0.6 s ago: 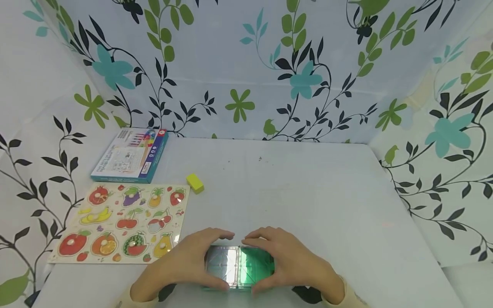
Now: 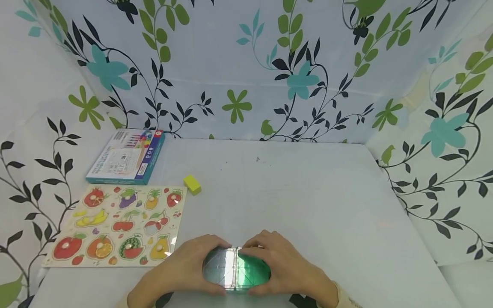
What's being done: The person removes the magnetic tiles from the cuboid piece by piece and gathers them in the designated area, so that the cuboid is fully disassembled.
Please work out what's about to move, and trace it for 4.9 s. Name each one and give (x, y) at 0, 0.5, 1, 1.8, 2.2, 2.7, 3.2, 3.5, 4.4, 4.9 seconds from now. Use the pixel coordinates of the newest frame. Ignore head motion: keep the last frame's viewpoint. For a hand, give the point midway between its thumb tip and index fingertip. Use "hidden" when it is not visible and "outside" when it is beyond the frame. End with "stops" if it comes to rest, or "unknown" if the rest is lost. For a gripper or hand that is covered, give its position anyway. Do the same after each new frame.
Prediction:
green square magnetic tile: (253, 269) (256, 267) (260, 258) (276, 164) (269, 157) (267, 155) stops
right hand: (239, 272) (241, 269) (247, 257) (266, 165) (261, 157) (259, 157) (257, 158) (257, 176) (266, 261) (264, 272)

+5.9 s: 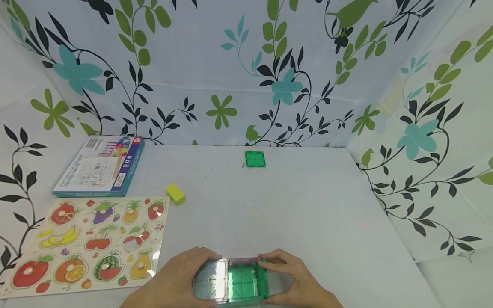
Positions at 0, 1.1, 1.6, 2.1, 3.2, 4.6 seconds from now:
green square magnetic tile: (263, 280) (283, 255) (293, 186) (289, 165) (279, 160) (281, 159)
right hand: (257, 282) (277, 251) (285, 186) (279, 166) (270, 163) (260, 230)

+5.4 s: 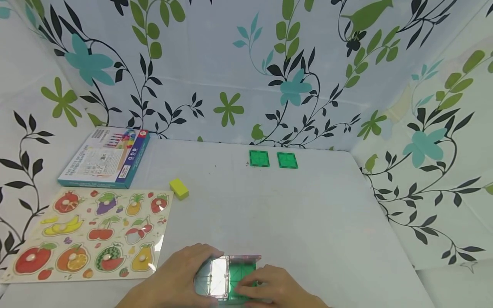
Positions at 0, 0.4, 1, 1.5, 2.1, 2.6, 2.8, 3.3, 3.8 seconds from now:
green square magnetic tile: (244, 299) (242, 301) (243, 297) (293, 246) (320, 198) (320, 181) (319, 175) (314, 166) (311, 163)
right hand: (236, 298) (233, 303) (244, 290) (289, 238) (316, 189) (315, 171) (314, 166) (307, 159) (305, 156)

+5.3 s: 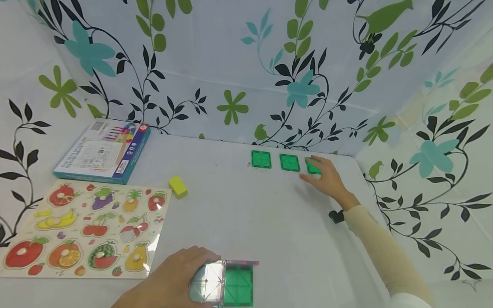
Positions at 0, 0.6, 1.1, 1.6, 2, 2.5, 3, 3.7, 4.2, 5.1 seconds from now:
pink square magnetic tile: (242, 264) (242, 264) (242, 264) (243, 264) (243, 263) (252, 250) (265, 213) (264, 193) (264, 190) (263, 189)
right hand: (300, 167) (264, 216) (236, 265) (232, 265) (233, 263) (249, 244) (259, 205) (254, 183) (254, 184) (252, 188)

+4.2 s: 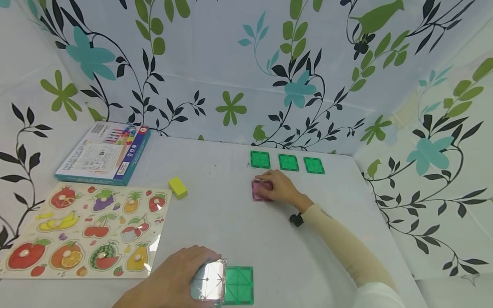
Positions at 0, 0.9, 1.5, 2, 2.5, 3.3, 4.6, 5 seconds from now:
green square magnetic tile: (239, 285) (239, 285) (239, 285) (239, 285) (239, 285) (268, 245) (296, 186) (294, 189)
right hand: (253, 184) (251, 188) (238, 247) (226, 286) (227, 286) (258, 244) (286, 187) (285, 190)

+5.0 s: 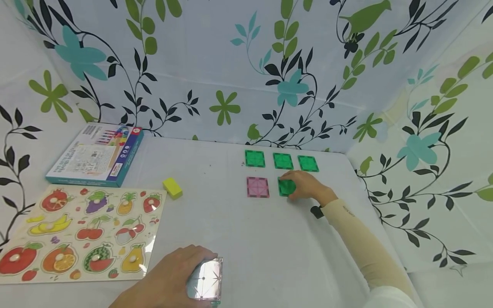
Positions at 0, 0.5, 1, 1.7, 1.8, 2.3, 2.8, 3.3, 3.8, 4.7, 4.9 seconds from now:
pale pink translucent magnetic tile: (204, 279) (204, 279) (204, 279) (204, 279) (204, 279) (203, 279) (203, 279) (205, 278) (213, 276) (286, 196) (303, 188)
right hand: (280, 189) (280, 189) (275, 187) (219, 259) (215, 268) (204, 282) (203, 281) (204, 283) (213, 279) (283, 198) (301, 188)

